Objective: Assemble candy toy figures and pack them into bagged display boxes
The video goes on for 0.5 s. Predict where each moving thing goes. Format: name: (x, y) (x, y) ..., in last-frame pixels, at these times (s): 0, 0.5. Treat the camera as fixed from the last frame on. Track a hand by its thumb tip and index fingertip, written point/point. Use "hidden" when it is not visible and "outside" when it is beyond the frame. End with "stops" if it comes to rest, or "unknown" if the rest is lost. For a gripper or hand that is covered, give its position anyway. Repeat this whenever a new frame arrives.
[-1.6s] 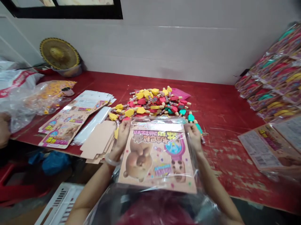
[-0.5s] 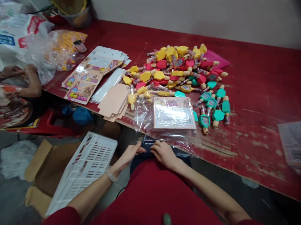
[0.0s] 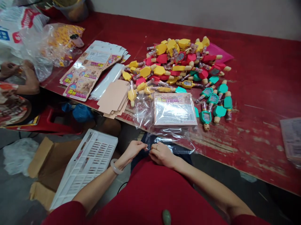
left hand: (148, 144)/(146, 150) (138, 137)/(143, 131)
right hand: (152, 153)/(153, 155) (236, 163)/(229, 153)

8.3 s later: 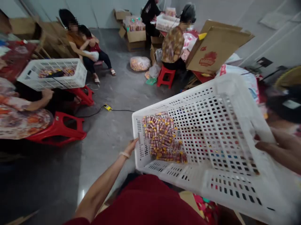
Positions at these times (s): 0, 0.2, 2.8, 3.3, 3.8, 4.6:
white plastic basket: (202, 141) (163, 113) hidden (89, 30) (87, 32) (69, 5)
open brown cardboard box: hidden hidden hidden (76, 44) (77, 40) (82, 9)
bunch of purple toy shells: hidden hidden hidden (79, 44) (79, 36) (74, 2)
left hand: (138, 138)/(139, 141) (120, 112)/(120, 114) unknown

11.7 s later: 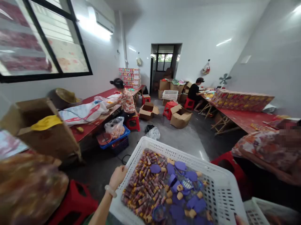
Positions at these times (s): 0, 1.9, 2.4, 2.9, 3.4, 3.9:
white plastic basket: (176, 187) (166, 91) (157, 89) (150, 90) (141, 87) (138, 87)
bunch of purple toy shells: (184, 191) (167, 95) (159, 92) (150, 92) (142, 90) (138, 90)
left hand: (129, 169)/(130, 171) (154, 94)/(154, 94) (148, 91)/(147, 92) unknown

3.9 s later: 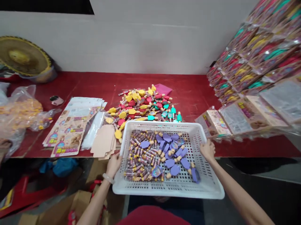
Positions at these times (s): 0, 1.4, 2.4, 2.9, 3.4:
purple toy shell: hidden (155, 144) (159, 147) (159, 152) (159, 151)
small candy tube with yellow cap: hidden (164, 146) (165, 147) (167, 151) (167, 151)
left hand: (120, 155)/(123, 156) (151, 139)/(151, 141) (155, 144)/(154, 145) (161, 157)/(161, 151) (160, 155)/(160, 153)
right hand: (200, 142)/(205, 140) (164, 150)/(161, 147) (166, 151)/(164, 146) (168, 153)/(166, 152) (167, 151)/(166, 151)

